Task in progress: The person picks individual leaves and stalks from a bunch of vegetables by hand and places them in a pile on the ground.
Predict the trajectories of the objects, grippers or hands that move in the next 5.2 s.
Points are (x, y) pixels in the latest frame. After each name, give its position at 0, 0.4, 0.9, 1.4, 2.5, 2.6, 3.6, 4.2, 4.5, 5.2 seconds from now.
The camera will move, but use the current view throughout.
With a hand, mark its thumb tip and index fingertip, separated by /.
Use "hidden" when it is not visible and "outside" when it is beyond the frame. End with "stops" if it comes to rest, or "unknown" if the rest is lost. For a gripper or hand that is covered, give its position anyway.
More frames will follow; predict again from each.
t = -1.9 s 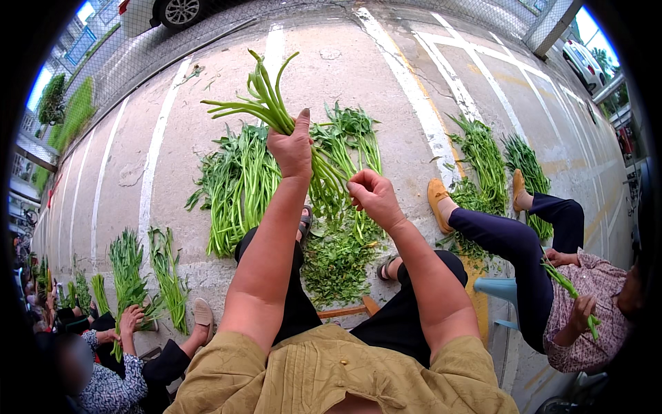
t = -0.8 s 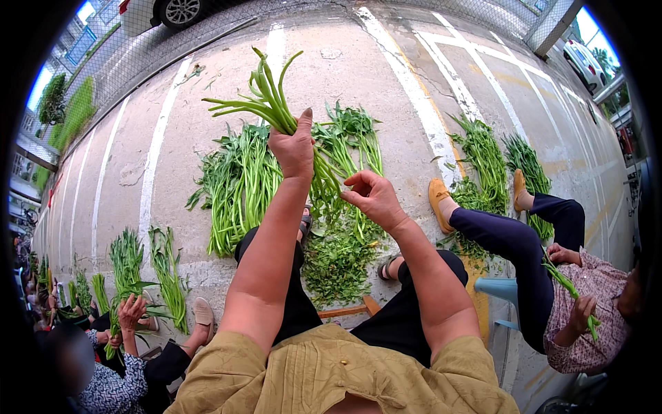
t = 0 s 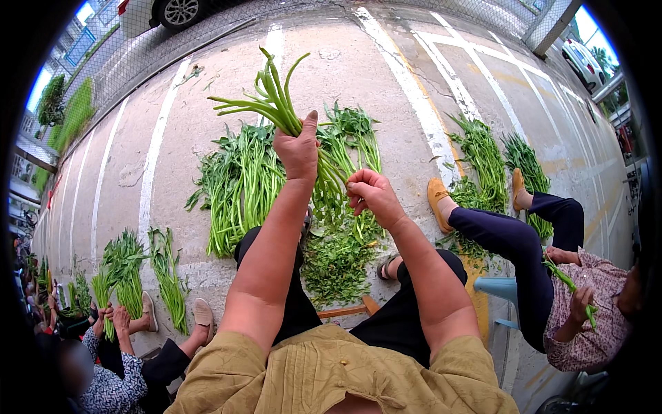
bunch of green water spinach stalks: (303, 145) (304, 146) (317, 146) (315, 146) (309, 147) (309, 147) (304, 147) (311, 146) (318, 146) (308, 153)
left hand: (313, 111)/(306, 126) (317, 112)/(308, 126) (334, 123)/(326, 137) (327, 121)/(317, 135) (323, 117)/(315, 132) (323, 118)/(315, 132) (317, 116)/(309, 131) (326, 119)/(318, 133) (335, 124)/(327, 135) (308, 113)/(304, 129)
right hand: (351, 184)/(350, 184) (351, 185)/(350, 187) (352, 200)/(353, 200) (357, 202)/(356, 205) (351, 184)/(351, 186) (351, 184)/(351, 186) (342, 193)/(348, 188) (349, 185)/(350, 183) (352, 186)/(352, 187) (354, 175)/(357, 174)

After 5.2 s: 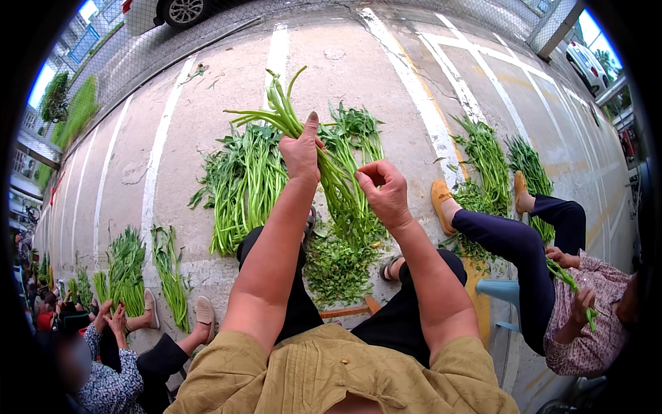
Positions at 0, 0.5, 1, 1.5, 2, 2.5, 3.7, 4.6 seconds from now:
bunch of green water spinach stalks: (313, 153) (329, 153) (336, 146) (335, 143) (326, 144) (303, 140) stops
left hand: (314, 112)/(309, 128) (331, 118)/(330, 133) (328, 116)/(342, 124) (337, 120)/(346, 126) (327, 115)/(337, 123) (305, 108)/(310, 119) stops
right hand: (360, 176)/(363, 175) (352, 176)/(358, 169) (354, 178)/(354, 169) (363, 173)/(364, 174) (370, 172)/(352, 175) (360, 193)/(350, 189) (352, 189)/(353, 186) (366, 185)/(364, 187)

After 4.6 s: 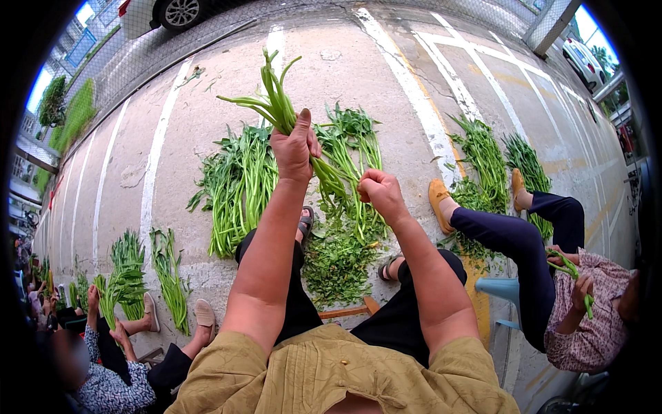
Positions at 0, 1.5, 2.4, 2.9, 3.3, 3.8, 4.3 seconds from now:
bunch of green water spinach stalks: (300, 145) (307, 144) (297, 142) (309, 143) (320, 141) (312, 142) (309, 147)
left hand: (305, 109)/(304, 121) (311, 111)/(311, 131) (299, 107)/(299, 127) (318, 113)/(317, 127) (337, 120)/(332, 126) (326, 116)/(322, 124) (318, 114)/(314, 123)
right hand: (363, 185)/(360, 187) (347, 192)/(349, 189) (371, 196)/(366, 196) (344, 185)/(346, 182) (345, 184)/(349, 183) (355, 190)/(349, 185) (373, 181)/(371, 173)

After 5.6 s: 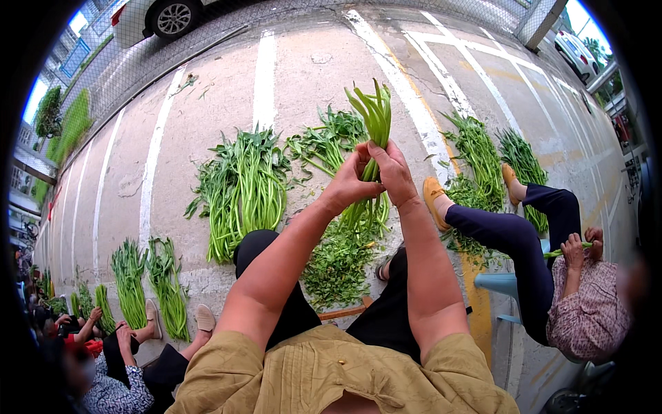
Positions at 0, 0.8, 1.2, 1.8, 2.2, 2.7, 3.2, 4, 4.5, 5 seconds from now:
bunch of green water spinach stalks: (374, 157) (385, 168) (424, 164) (433, 168) (439, 171) (448, 174) (454, 173) stops
left hand: (384, 186)/(380, 158) (390, 188)/(388, 175) (366, 185)/(369, 169) (375, 215)/(382, 195) (375, 216)/(380, 205) (370, 208)/(374, 205) (364, 194)/(368, 189) (372, 218)/(370, 208) (375, 209)/(373, 205) (372, 207)/(370, 203)
right hand: (374, 141)/(364, 142) (386, 145)/(384, 146) (437, 130)/(432, 139) (453, 134)/(443, 143) (463, 136)/(451, 146) (476, 141)/(464, 149) (485, 141)/(474, 149) stops

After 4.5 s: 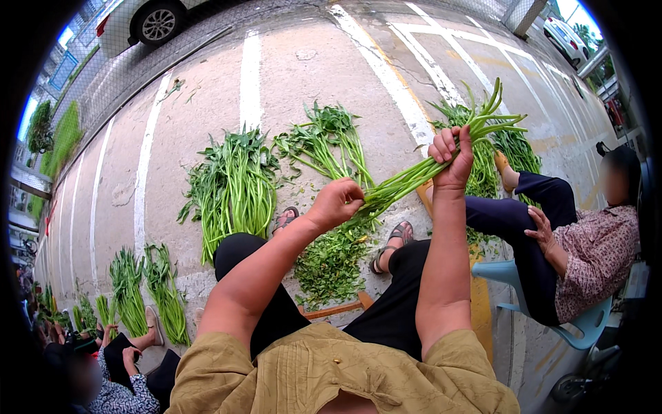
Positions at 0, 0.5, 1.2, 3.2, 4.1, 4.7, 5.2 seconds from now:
left hand: (362, 202)/(360, 198) (359, 200)/(356, 196) (369, 231)/(365, 226) (367, 199)/(363, 196) (375, 230)/(363, 231) (363, 197)/(361, 192) (364, 197)/(361, 196)

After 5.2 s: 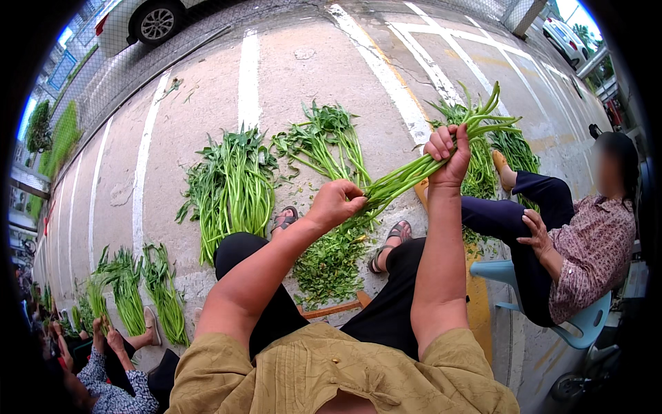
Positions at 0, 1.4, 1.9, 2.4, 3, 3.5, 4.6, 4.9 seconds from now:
left hand: (363, 197)/(359, 196) (364, 204)/(363, 200) (355, 196)/(352, 195) (352, 190)/(353, 192) (371, 209)/(360, 206) (365, 194)/(364, 191) stops

